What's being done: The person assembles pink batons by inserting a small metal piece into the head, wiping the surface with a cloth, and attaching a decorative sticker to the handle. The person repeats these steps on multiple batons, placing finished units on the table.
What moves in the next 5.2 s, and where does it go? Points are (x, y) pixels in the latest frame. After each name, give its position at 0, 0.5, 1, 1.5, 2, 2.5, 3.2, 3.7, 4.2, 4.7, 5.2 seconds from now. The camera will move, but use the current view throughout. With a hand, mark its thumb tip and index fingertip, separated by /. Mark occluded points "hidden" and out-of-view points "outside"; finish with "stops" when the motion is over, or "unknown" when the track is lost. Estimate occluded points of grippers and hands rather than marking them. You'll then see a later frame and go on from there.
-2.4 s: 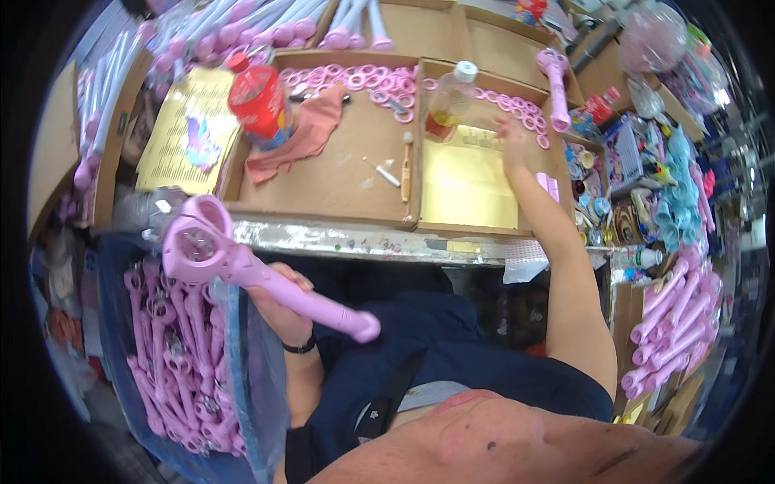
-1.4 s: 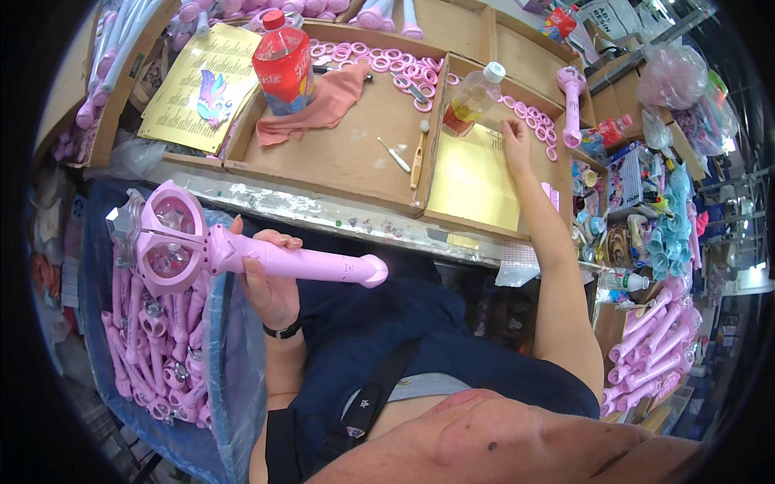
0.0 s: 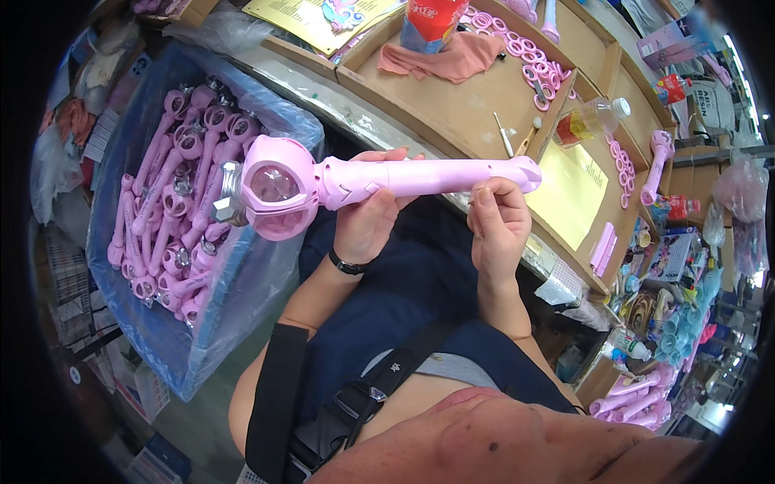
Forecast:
pink baton with silver crown: (369, 181) (368, 180) (376, 188) (380, 180) (379, 180) (381, 181) (384, 183) (373, 196) (421, 62) (401, 116) (414, 93)
clear sticker with black text: hidden (481, 221) (449, 209) (473, 180) (464, 179) (460, 179) (453, 180) (440, 198) (434, 205) (428, 213) (422, 173)
left hand: (389, 193)/(382, 150) (388, 189)/(382, 148) (413, 201)/(402, 156) (394, 190)/(393, 152) (397, 187)/(393, 151) unknown
right hand: (484, 192)/(483, 185) (479, 224)/(488, 232) (443, 207)/(452, 201) (499, 189)/(500, 185) (486, 187)/(491, 182) (482, 187)/(488, 182) (468, 187)/(482, 183) (469, 204)/(498, 170) (423, 197)/(451, 176) (427, 307)/(401, 278) (419, 220)/(441, 191)

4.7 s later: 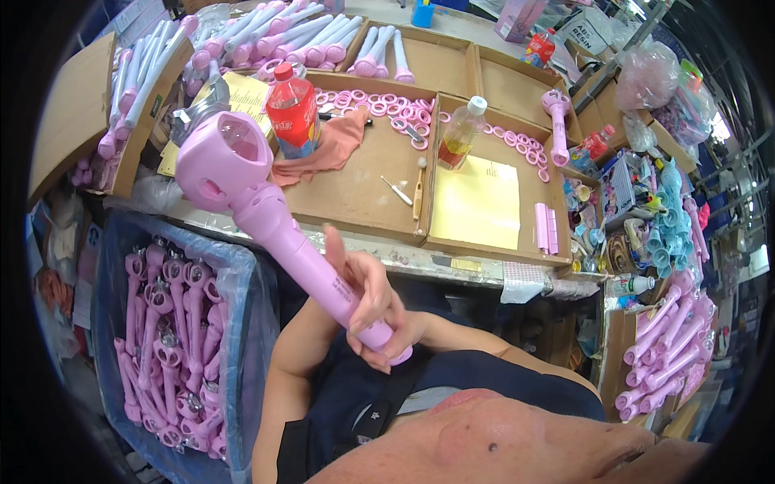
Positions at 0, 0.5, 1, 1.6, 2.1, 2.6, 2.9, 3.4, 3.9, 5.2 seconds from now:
pink baton with silver crown: (276, 230) (302, 198) (301, 207) (374, 188) (533, 89) (537, 111) (522, 117) stops
pink baton with silver crown: hidden hidden hidden hidden hidden hidden hidden (164, 320) (339, 240) (329, 201)
salmon cloth: (329, 145) (329, 145) (329, 145) (329, 145) (329, 145) (329, 145) (329, 145) (337, 144) (402, 167) (378, 186)
clear sticker with black text: (343, 288) (341, 257) (349, 264) hidden hidden hidden hidden hidden hidden hidden
left hand: (323, 220)/(372, 280) (369, 260)/(338, 233) (365, 260)/(340, 241) (396, 247)/(381, 200) (396, 321)/(400, 294) (196, 329)/(198, 321) (210, 355)/(197, 348) (215, 384)/(199, 378) (348, 338)/(339, 305) (325, 292)/(345, 270)
right hand: (384, 361)/(354, 348) (360, 296)/(367, 264) (355, 302)/(359, 270) (408, 311)/(388, 285) (535, 123)/(526, 130) (539, 121)/(536, 123) (541, 165)/(536, 162) (286, 178)/(290, 170) (405, 161)/(389, 154) (376, 191)/(372, 175)

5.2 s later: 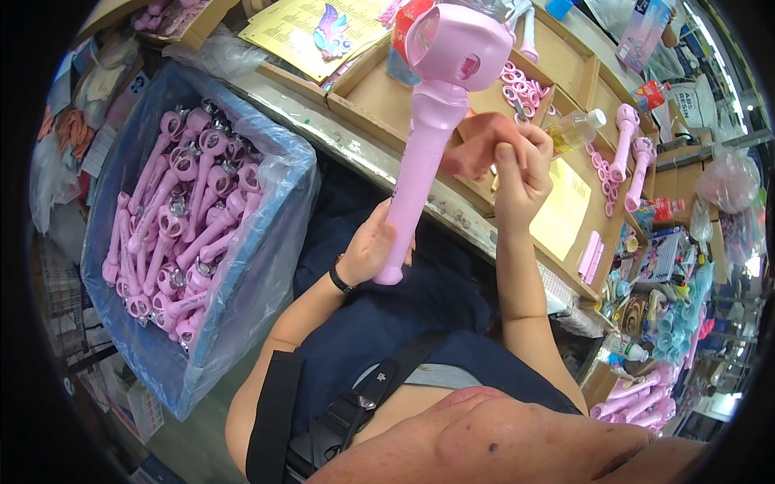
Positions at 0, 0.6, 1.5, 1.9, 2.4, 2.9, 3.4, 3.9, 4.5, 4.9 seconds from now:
pink baton with silver crown: (430, 133) (370, 118) (303, 135) (303, 152) (311, 152) (315, 154) (313, 149) (316, 151) (291, 161) (313, 154)
salmon cloth: (482, 143) (435, 183) (430, 193) (426, 194) (424, 199) (416, 201) (404, 215) (397, 246) (404, 274) (396, 267)
left hand: (388, 223)/(411, 208) (321, 182)/(386, 175) (348, 184)/(331, 147) (337, 183)/(327, 159) (345, 183)/(333, 159) (350, 186)/(336, 159) (348, 184)/(336, 155) (358, 184)/(338, 158) (286, 164)/(294, 141) (299, 154)/(326, 151)
right hand: (492, 148)/(496, 131) (394, 280)/(391, 277) (457, 208)/(436, 192) (388, 253)/(391, 237) (380, 269)/(382, 261) (395, 255)/(393, 243) (384, 271)/(386, 264) (388, 264)/(389, 248) (413, 248)/(393, 229) (387, 285)/(389, 260)

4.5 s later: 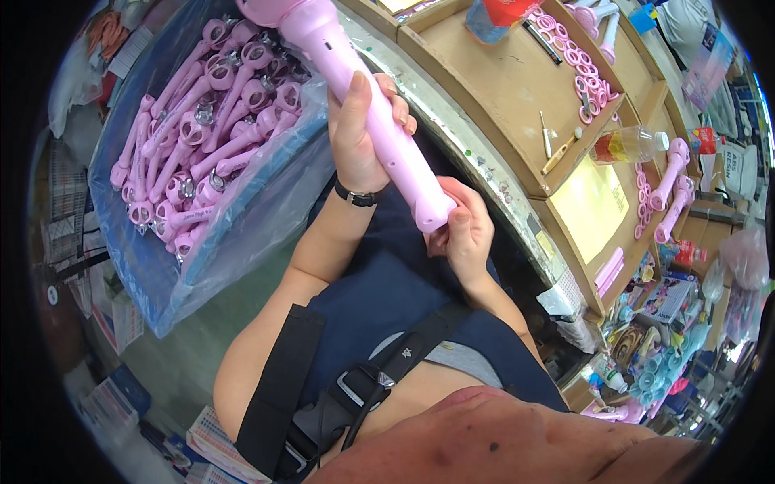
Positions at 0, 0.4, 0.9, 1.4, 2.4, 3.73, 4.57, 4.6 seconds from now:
pink baton with silver crown: (351, 79) (376, 79) (365, 77) (422, 132) (451, 170) (459, 171) (459, 179) (459, 179)
salmon cloth: (441, 232) (432, 223) (419, 242) (481, 118) (500, 143) (502, 158) (538, 153) (550, 145)
left hand: (346, 81)/(359, 59) (361, 75)/(390, 80) (363, 83)/(379, 78) (434, 99)/(446, 92) (463, 162)/(473, 149) (466, 198)/(455, 133) stops
right hand: (459, 207)/(439, 182) (416, 239)/(427, 214) (418, 240)/(422, 237) (465, 130)/(476, 119) (496, 159)/(497, 136) (486, 167)/(490, 149) (532, 170)/(521, 136) (540, 165)/(524, 132)

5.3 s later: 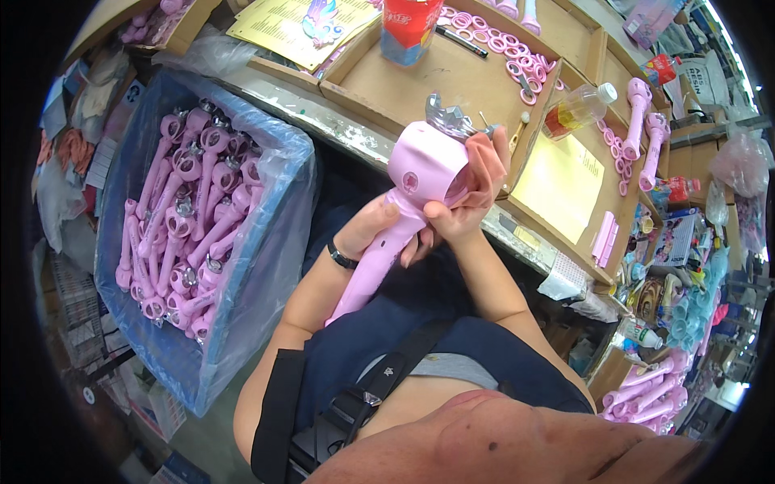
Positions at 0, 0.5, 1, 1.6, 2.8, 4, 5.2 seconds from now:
pink baton with silver crown: (400, 220) (405, 219) (407, 226) (409, 228) (420, 220) (299, 190) (331, 182)
salmon cloth: (484, 160) (449, 201) (496, 172) (450, 208) (475, 167) (410, 106) (398, 130)
white-handled metal tool: (484, 121) (484, 121) (484, 121) (484, 121) (484, 121) (484, 121) (413, 181)
left hand: (393, 205)/(430, 207) (420, 215)/(435, 194) (402, 185)/(419, 181) (421, 195)/(441, 187) (426, 235)/(394, 160) (256, 163)/(319, 140) (319, 140)/(373, 136)
right hand: (422, 208)/(466, 146) (427, 215)/(427, 198) (500, 187)/(491, 153) (456, 217)/(450, 180) (469, 181)/(455, 157) (466, 80)/(486, 60) (420, 186)/(426, 173)

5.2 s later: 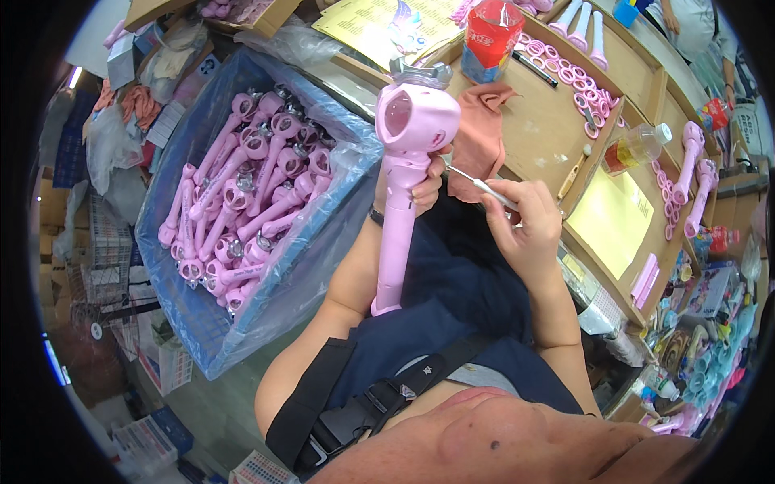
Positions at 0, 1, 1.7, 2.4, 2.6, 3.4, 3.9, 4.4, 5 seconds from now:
pink baton with silver crown: (403, 181) (422, 186) (428, 190) (436, 187) (439, 188) (438, 195) (438, 198) (430, 194) (431, 198)
white-handled metal tool: (487, 189) (469, 173) (483, 177) (492, 179) (489, 184) (488, 186) (492, 192) (493, 192) (459, 198)
left hand: (398, 140)/(449, 145) (398, 140)/(423, 141) (410, 151)/(420, 145) (425, 158)/(427, 140) (426, 163)/(430, 144) (434, 162)/(435, 149) (437, 163)/(438, 154) (416, 150)/(441, 151) (413, 154)/(434, 155)
right hand: (488, 197)/(495, 185) (478, 183)/(484, 176) (492, 181)/(494, 176) (495, 180)/(497, 181) (495, 182)/(495, 185) (485, 191)/(486, 189) (485, 193)/(485, 194) (490, 201)/(499, 193) (465, 209)/(472, 201)

